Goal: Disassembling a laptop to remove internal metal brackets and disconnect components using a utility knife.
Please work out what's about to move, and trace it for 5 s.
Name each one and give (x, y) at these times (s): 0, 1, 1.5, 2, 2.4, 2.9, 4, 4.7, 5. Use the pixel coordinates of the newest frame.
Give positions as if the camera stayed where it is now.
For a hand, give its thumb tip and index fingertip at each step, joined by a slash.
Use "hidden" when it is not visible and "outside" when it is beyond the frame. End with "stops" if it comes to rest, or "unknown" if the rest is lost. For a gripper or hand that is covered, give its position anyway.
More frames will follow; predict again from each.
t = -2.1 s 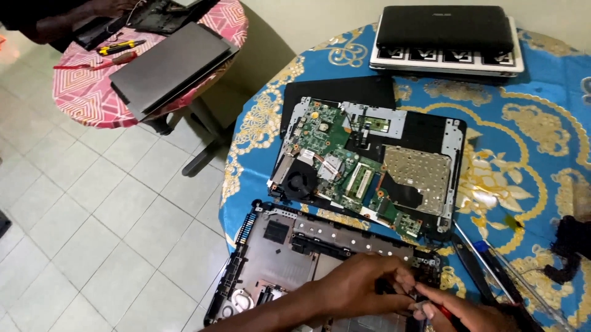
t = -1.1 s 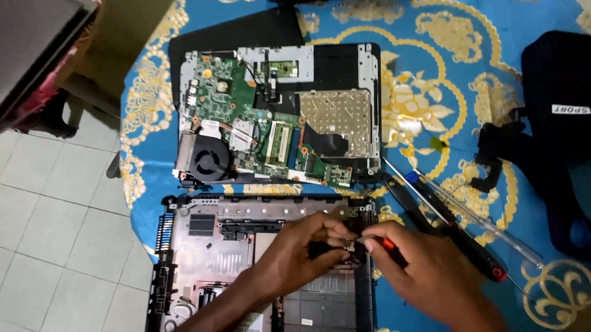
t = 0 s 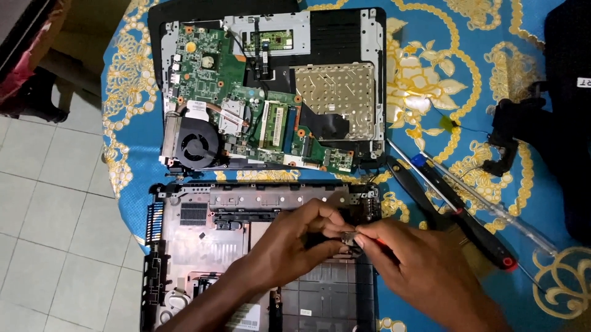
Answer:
orange and black utility knife: (380, 247) (384, 242) (389, 232) (394, 236) (400, 230) (390, 237) (391, 243) (411, 225) (413, 223)
left hand: (341, 250)/(342, 225) (341, 248)/(344, 227) (338, 252)/(344, 220) (342, 249)/(357, 234) (347, 253)/(351, 241) (341, 253)/(339, 218) (337, 251)/(338, 229) (170, 291)/(170, 254) (167, 293)/(173, 298)
right hand: (362, 245)/(359, 232) (363, 241)/(358, 231) (362, 233)/(358, 219) (374, 223)/(369, 218) (370, 226)/(368, 214) (365, 241)/(359, 218) (363, 245)/(357, 220) (370, 229)/(394, 236) (373, 226)/(391, 228)

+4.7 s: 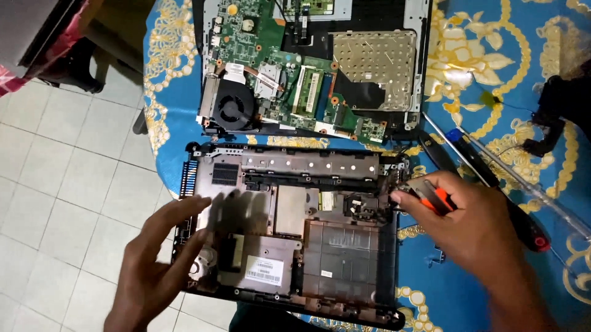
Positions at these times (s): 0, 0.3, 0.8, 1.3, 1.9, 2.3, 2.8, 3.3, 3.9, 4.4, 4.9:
orange and black utility knife: (440, 197) (442, 196) (445, 193) (445, 191) (435, 199) (435, 199) (475, 187) (435, 116) (449, 98) (459, 94) (462, 130)
laptop top case with green motherboard: (314, 63) (314, 63) (314, 63) (314, 63) (314, 63) (314, 63) (314, 63) (314, 63) (317, 54) (324, 51) (335, 73)
left hand: (204, 235)/(205, 202) (201, 237)/(205, 243) (339, 226)/(343, 201) (365, 207)/(362, 193) (367, 203)/(361, 195) (387, 154)/(390, 146) (388, 147)/(399, 132) (391, 141)/(393, 141) (380, 141)/(383, 138) (382, 160)/(381, 143) (375, 200)/(371, 179)
right hand: (397, 199)/(420, 208) (400, 196)/(418, 200) (407, 187)/(444, 208) (409, 186)/(449, 208) (397, 193)/(432, 213) (398, 193)/(437, 213) (444, 172)/(442, 173) (425, 114)/(429, 104) (417, 75)/(434, 79) (415, 74)/(427, 50) (416, 113)/(434, 88)

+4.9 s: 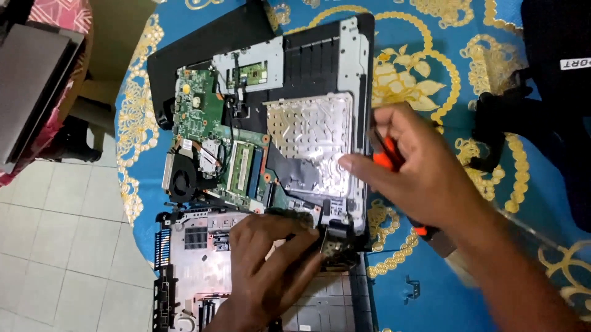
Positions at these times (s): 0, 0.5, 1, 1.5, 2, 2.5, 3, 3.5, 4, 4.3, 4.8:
orange and black utility knife: (395, 170) (398, 182) (394, 183) stops
laptop top case with green motherboard: (272, 134) (278, 142) (275, 144) (276, 142) (273, 143) stops
left hand: (324, 253)/(313, 235) (325, 259)/(322, 253) (322, 261)/(325, 252) (341, 270)/(331, 272) (356, 272)/(349, 281) (355, 276)/(346, 288) (316, 270)/(312, 257) (333, 260)/(330, 246) (330, 259)/(330, 243) (327, 246)/(329, 235) (324, 245)/(330, 237)
right hand: (347, 162)/(365, 132) (351, 183)/(362, 151) (349, 182)/(360, 155) (350, 184)/(363, 158) (345, 190)/(363, 159) (344, 186)/(364, 159) (346, 182)/(365, 154) (347, 179)/(366, 158) (347, 178)/(366, 155) stops

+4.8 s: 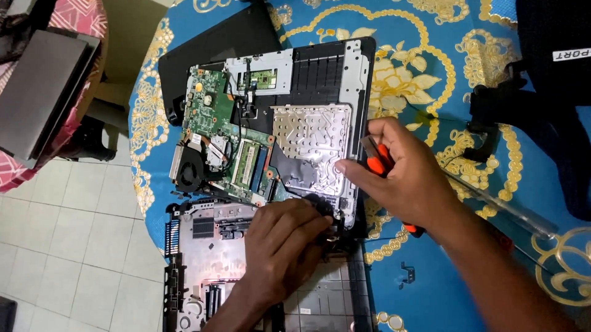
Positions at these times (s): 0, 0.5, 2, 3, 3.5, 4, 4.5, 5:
orange and black utility knife: (384, 170) (393, 175) (394, 183) (399, 187) (344, 245) (351, 243) (348, 246) (348, 256)
left hand: (321, 229)/(326, 221) (303, 262)/(296, 247) (316, 235)/(316, 234) (287, 254)/(282, 236) (285, 252)/(279, 239) (283, 259)/(279, 244) (282, 247)/(281, 250) (289, 249)/(283, 235)
right hand: (341, 167)/(362, 144) (351, 150)/(369, 116) (353, 152)/(370, 118) (356, 156)/(373, 125) (318, 251)/(323, 227) (335, 248)/(336, 220) (332, 244)/(328, 229) (329, 258)/(318, 229)

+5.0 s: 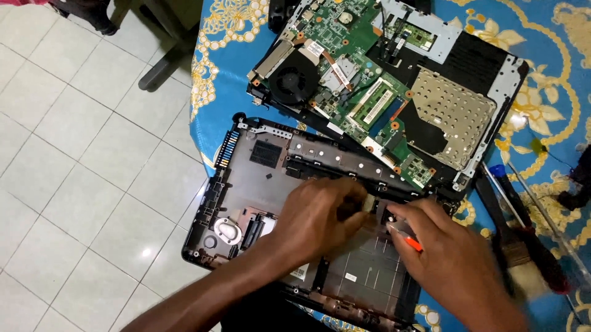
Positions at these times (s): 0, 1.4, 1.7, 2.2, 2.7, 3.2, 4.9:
orange and black utility knife: (416, 244) (435, 252) (436, 253) (457, 253) (486, 268) (492, 259) hidden
small wireless card with white label: (368, 203) (367, 194) (367, 193) (366, 192) (366, 202) (368, 203) (379, 211)
left hand: (364, 214)/(362, 198) (371, 188)/(371, 190) (373, 185)/(370, 189) (370, 185)/(369, 188) (357, 216)/(364, 214) (360, 215)/(366, 208) (376, 243)/(370, 224)
right hand: (392, 239)/(387, 207) (410, 243)/(401, 212) (410, 244)/(401, 214) (427, 242)/(421, 213) (441, 236)/(433, 212) (457, 226)/(450, 203) (427, 215)/(432, 196)

